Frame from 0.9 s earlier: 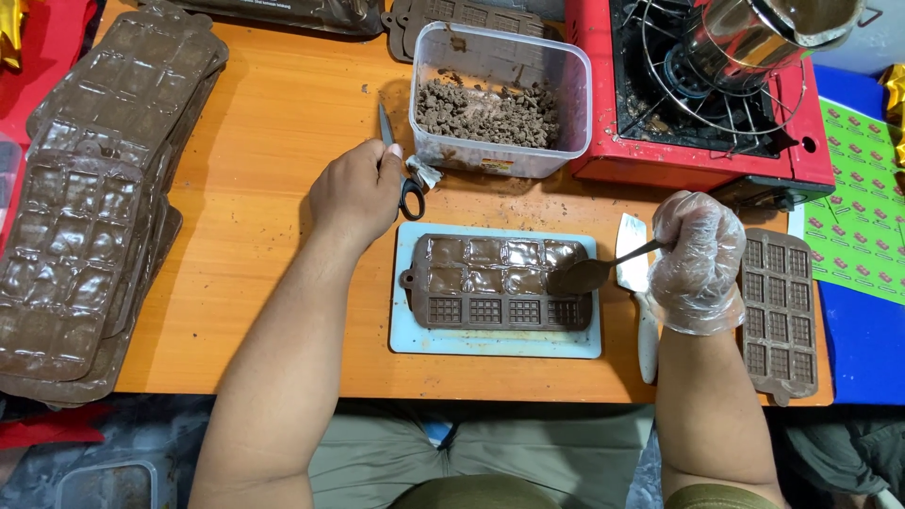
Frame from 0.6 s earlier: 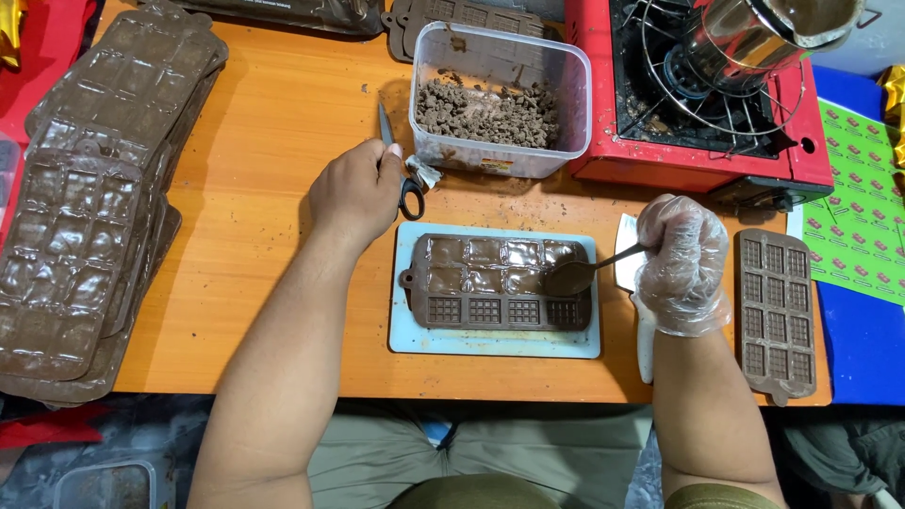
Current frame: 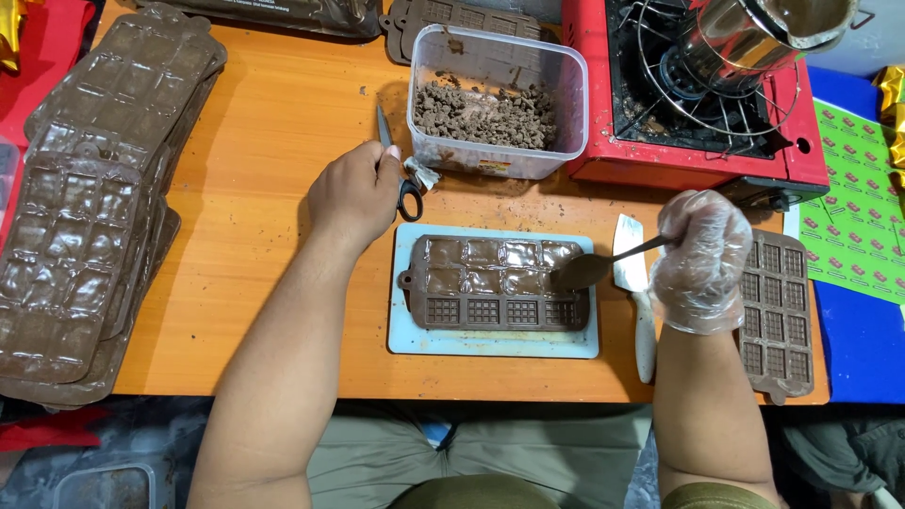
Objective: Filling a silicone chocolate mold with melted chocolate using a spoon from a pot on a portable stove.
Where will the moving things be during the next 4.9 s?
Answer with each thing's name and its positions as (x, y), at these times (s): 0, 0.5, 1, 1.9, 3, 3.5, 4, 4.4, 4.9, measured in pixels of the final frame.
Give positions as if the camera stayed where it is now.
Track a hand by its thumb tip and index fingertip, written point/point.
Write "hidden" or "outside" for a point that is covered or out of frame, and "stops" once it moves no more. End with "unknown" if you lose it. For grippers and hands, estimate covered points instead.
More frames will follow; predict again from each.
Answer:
metal spoon: (617, 257) (630, 258) (617, 253) (635, 246) (661, 223) (879, 37) outside outside outside
left hand: (391, 148)/(380, 186) (393, 148)/(380, 186) (389, 155)/(384, 192) (392, 147)/(379, 186) (381, 144)/(385, 185) (369, 160)/(380, 187) stops
right hand: (701, 208)/(673, 239) (707, 206)/(676, 236) (695, 197)/(668, 241) (731, 199)/(703, 222) (756, 156)/(725, 186) outside outside/(862, 0) outside outside

